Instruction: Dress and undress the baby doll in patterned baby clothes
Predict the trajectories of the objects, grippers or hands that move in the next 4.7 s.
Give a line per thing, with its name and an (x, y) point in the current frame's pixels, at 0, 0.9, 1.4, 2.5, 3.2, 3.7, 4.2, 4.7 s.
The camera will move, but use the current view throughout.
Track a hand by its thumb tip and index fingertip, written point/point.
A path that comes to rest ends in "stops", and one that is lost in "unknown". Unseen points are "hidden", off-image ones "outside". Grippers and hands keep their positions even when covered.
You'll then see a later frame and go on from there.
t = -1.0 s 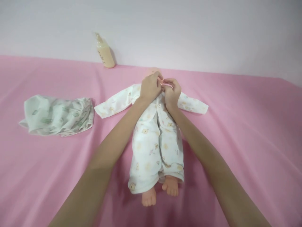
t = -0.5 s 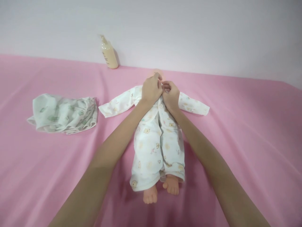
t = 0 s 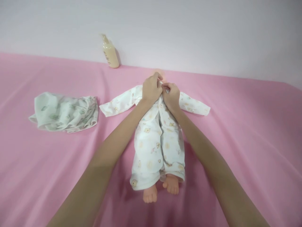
left hand: (158, 84)/(163, 81) (161, 85)/(164, 77) (162, 85)/(165, 74) (158, 84)/(163, 81) (160, 84)/(163, 80) (160, 84)/(163, 81) stops
right hand: (162, 86)/(161, 87) (163, 88)/(164, 80) (165, 86)/(171, 78) (166, 90)/(167, 82) (163, 88)/(166, 81) (163, 89)/(165, 83) (165, 93)/(161, 86) (163, 91)/(160, 86)

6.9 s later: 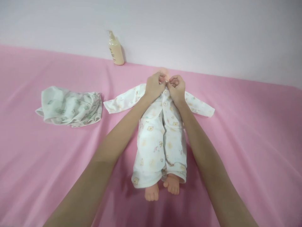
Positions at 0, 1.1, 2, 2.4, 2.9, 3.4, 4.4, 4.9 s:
left hand: (163, 83)/(166, 80) (164, 84)/(169, 82) (166, 81)/(169, 78) (163, 95)/(166, 85) (163, 93)/(170, 82) (169, 86)/(172, 76) (162, 104)/(172, 89) (163, 103)/(173, 90)
right hand: (167, 81)/(171, 81) (165, 80)/(171, 80) (171, 82)/(174, 76) (166, 94)/(171, 97) (166, 93)/(171, 94) (166, 84)/(171, 85) (170, 106)/(168, 107) (171, 106)/(168, 106)

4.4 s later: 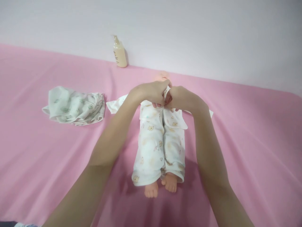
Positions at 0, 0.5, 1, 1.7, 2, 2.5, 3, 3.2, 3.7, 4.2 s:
white patterned baby shirt: (165, 104) (165, 106) (165, 104) (165, 102) (186, 107) (189, 105) stops
white baby pants with yellow print: (161, 144) (161, 144) (161, 144) (161, 144) (161, 144) (160, 140) (161, 153) (160, 172) (159, 181) (159, 187)
left hand: (162, 106)/(172, 92) (164, 105)/(174, 93) (168, 96)/(175, 85) (162, 95)/(166, 89) (123, 85)/(128, 84) (163, 88)/(166, 86) (158, 104)/(160, 97) (158, 120)/(156, 108) (153, 131)/(151, 121) (153, 137)/(151, 124)
right hand: (170, 108)/(168, 109) (172, 108)/(168, 108) (171, 100)/(172, 100) (175, 96)/(170, 90) unknown

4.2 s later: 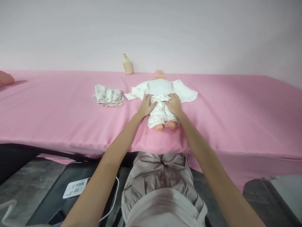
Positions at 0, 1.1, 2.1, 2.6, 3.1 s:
left hand: (157, 102)/(155, 97) (159, 102)/(156, 105) (157, 101)/(153, 106) (161, 104)/(155, 106) (160, 128)/(160, 106)
right hand: (167, 101)/(166, 97) (165, 101)/(168, 99) (169, 99)/(173, 102) (167, 105)/(169, 102) (165, 135)/(168, 107)

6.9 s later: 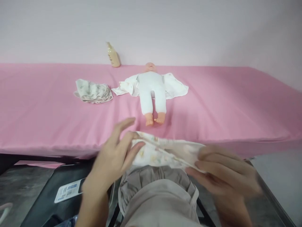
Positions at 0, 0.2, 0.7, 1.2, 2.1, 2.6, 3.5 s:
white baby pants with yellow print: (163, 153) (163, 159) (164, 161) (163, 157) (163, 170) (161, 162) (191, 171)
left hand: (138, 149)/(136, 146) (150, 148)/(146, 150) (143, 153)/(143, 150) (142, 144)/(139, 146) (162, 173)/(159, 165) (159, 162)/(157, 162) (170, 179)/(174, 175)
right hand: (191, 170)/(197, 180) (178, 155)/(184, 164) (183, 158)/(192, 163) (184, 147)/(186, 148) (173, 173)/(169, 164) (171, 169)/(169, 158) unknown

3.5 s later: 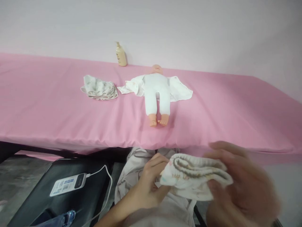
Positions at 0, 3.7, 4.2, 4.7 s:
white baby pants with yellow print: (193, 175) (137, 152) (118, 122) (108, 106)
left hand: (173, 181)/(177, 178) (134, 161)/(136, 150) unknown

